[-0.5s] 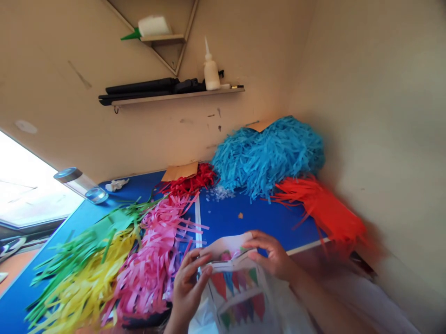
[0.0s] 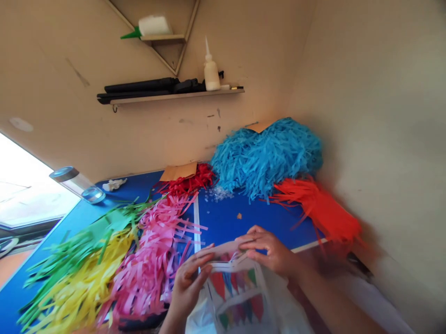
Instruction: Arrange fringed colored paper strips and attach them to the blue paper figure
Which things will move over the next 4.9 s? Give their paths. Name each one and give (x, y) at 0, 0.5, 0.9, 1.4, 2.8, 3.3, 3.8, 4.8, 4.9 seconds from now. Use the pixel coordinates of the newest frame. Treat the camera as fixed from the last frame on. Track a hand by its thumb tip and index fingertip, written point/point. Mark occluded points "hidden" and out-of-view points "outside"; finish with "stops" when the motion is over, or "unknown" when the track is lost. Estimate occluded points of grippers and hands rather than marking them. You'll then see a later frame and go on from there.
clear packet with printed bunting card: (233, 283) (232, 290) (232, 293) (234, 297) (233, 316) (234, 316) (241, 306) (250, 307) (249, 307)
left hand: (209, 266)/(213, 256) (208, 273)/(211, 268) (211, 261)/(214, 265) (210, 259)/(211, 267) (220, 292)/(204, 264) (220, 287)/(218, 282) (235, 281)/(220, 283) (245, 286)/(243, 264) (246, 284)/(246, 266)
right hand: (246, 254)/(236, 251) (248, 261)/(242, 259) (238, 259)/(233, 249) (241, 259)/(235, 251) (225, 288)/(222, 286) unknown

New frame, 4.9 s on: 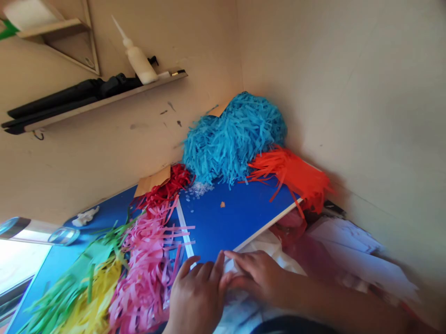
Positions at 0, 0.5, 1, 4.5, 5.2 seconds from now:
clear packet with printed bunting card: (233, 291) (239, 292) (241, 301) hidden (234, 293)
brown cardboard sheet: (153, 181) (153, 181) (153, 181) (231, 256) (225, 261)
left hand: (227, 272)/(226, 254) (232, 276)/(238, 261) (231, 285)/(235, 271) unknown
right hand: (231, 286)/(222, 253) (234, 290)/(223, 252) (234, 295)/(224, 257) (239, 225)/(236, 231) (219, 246)/(221, 249)

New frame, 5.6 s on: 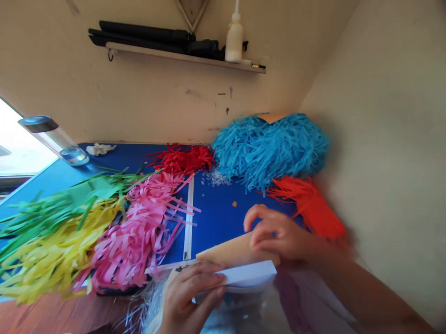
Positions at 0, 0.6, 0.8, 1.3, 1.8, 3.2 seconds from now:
clear packet with printed bunting card: (242, 291) (241, 301) (243, 301) (229, 288) (220, 301) (219, 296)
brown cardboard sheet: (236, 253) (228, 258) (229, 258) (217, 256) (212, 267) (205, 273)
left hand: (220, 287)/(224, 279) (224, 295)/(231, 280) (221, 292)/(232, 282) (201, 294)/(211, 281) (198, 315)/(209, 299) (199, 318)/(219, 296)
right hand: (256, 243)/(256, 245) (246, 294)/(248, 249) (247, 299)/(253, 252) (282, 330)/(276, 266) (229, 304)/(231, 305) (219, 302)/(230, 295)

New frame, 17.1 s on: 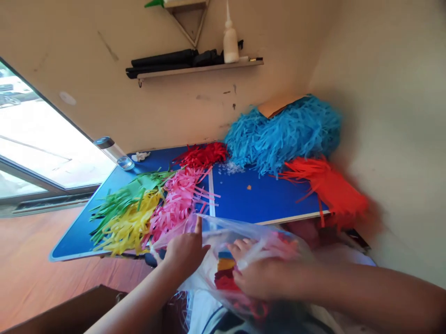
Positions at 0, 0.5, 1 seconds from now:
translucent plastic bag of colored paper: (233, 269) (231, 278) (233, 277)
left hand: (203, 240)/(199, 222) (215, 264)/(220, 263) (218, 274)/(224, 272)
right hand: (238, 277)/(231, 280) (240, 276)/(229, 250) unknown

